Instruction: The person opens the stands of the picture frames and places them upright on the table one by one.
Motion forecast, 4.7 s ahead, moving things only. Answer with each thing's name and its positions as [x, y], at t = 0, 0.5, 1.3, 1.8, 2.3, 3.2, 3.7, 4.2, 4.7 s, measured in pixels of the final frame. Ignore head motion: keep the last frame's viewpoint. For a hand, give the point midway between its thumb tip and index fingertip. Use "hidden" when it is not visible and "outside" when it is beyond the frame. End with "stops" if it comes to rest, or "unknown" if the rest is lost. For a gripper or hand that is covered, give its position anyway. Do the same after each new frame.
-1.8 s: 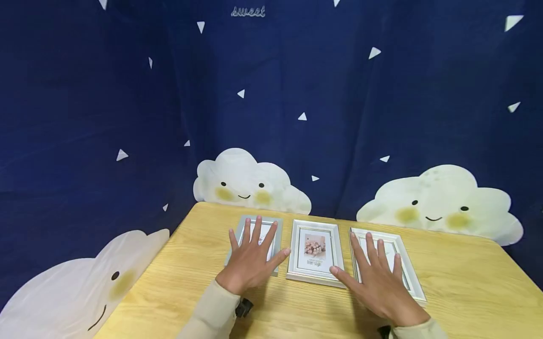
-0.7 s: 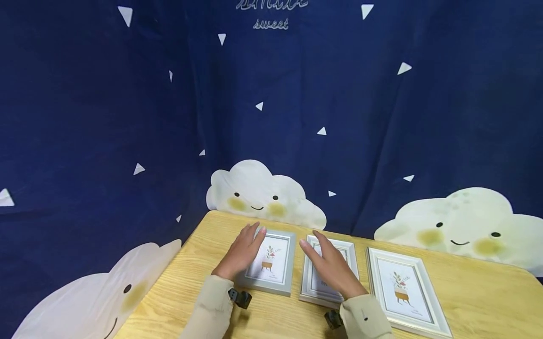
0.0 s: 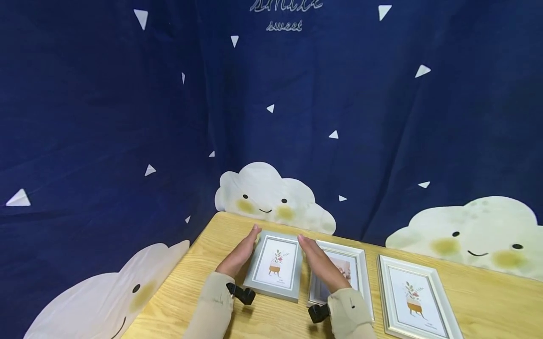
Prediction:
left hand: [261, 227] [260, 228] [258, 226] [255, 220] [253, 215] [252, 212] [252, 221] [253, 225] [256, 230]

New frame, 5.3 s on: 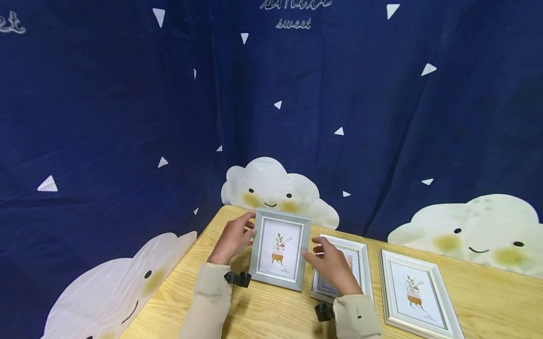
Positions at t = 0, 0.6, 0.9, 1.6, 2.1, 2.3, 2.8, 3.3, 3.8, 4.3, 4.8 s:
blue-gray picture frame with plant print: [279, 249] [279, 249] [280, 248] [281, 243] [284, 235] [284, 232] [285, 229] [289, 227] [297, 229] [303, 237] [307, 240]
left hand: [261, 223] [261, 231] [259, 239] [259, 233] [260, 226] [261, 224] [261, 221] [263, 222] [274, 226] [288, 237] [277, 243]
right hand: [309, 245] [302, 250] [302, 249] [305, 242] [311, 235] [313, 233] [314, 236] [318, 228] [319, 225] [320, 227] [322, 228]

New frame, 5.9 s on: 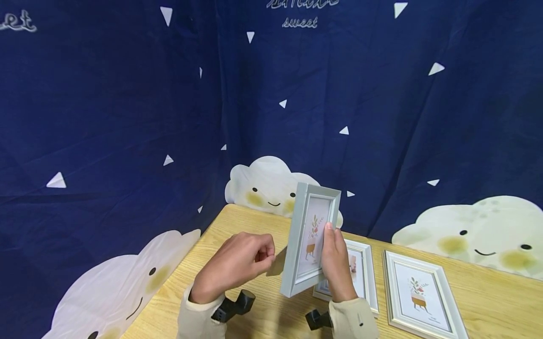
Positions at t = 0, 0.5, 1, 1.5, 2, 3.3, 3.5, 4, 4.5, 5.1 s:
blue-gray picture frame with plant print: [311, 239] [311, 238] [310, 239] [309, 239] [306, 240] [289, 250] [287, 253] [284, 258] [283, 260] [279, 260]
left hand: [271, 258] [266, 248] [266, 243] [264, 245] [276, 223] [267, 237] [264, 242] [260, 248] [259, 250] [251, 250]
right hand: [326, 227] [326, 227] [326, 228] [326, 229] [323, 229] [306, 237] [305, 240] [303, 247] [304, 253] [301, 254]

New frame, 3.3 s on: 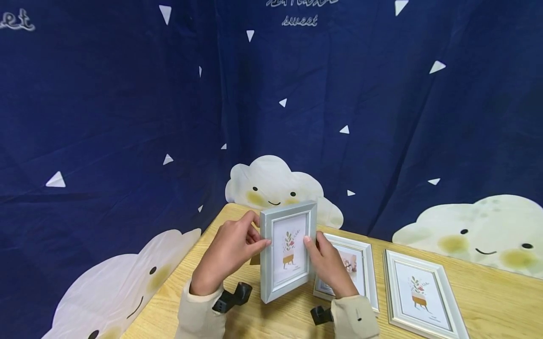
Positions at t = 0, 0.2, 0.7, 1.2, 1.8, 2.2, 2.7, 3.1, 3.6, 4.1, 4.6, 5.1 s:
blue-gray picture frame with plant print: [289, 250] [287, 252] [284, 257] [283, 259] [279, 259] [279, 259] [279, 259] [279, 260] [279, 259] [279, 257] [281, 253] [279, 252]
left hand: [267, 236] [264, 242] [260, 247] [259, 250] [251, 250] unknown
right hand: [306, 236] [305, 239] [303, 247] [304, 253] [301, 253] [301, 252] [303, 237] [306, 226] [304, 226] [307, 227] [312, 228] [312, 231]

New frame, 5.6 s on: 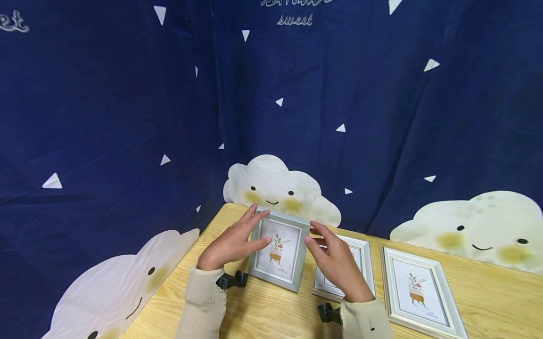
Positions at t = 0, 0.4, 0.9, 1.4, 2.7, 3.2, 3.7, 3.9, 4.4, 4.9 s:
left hand: [272, 225] [272, 224] [280, 217] [333, 213] [339, 227] [333, 231] stops
right hand: [308, 229] [309, 229] [324, 229] [365, 229] [375, 237] [378, 240] [375, 240] [374, 242] [373, 241] [377, 240]

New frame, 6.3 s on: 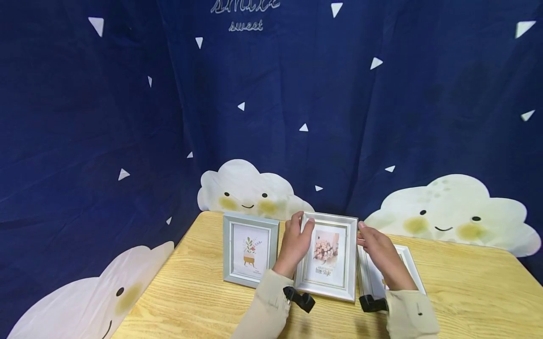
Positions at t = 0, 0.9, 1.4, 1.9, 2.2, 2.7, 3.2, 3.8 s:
left hand: [309, 215] [312, 215] [311, 217] [318, 223] [312, 222] [309, 224] stops

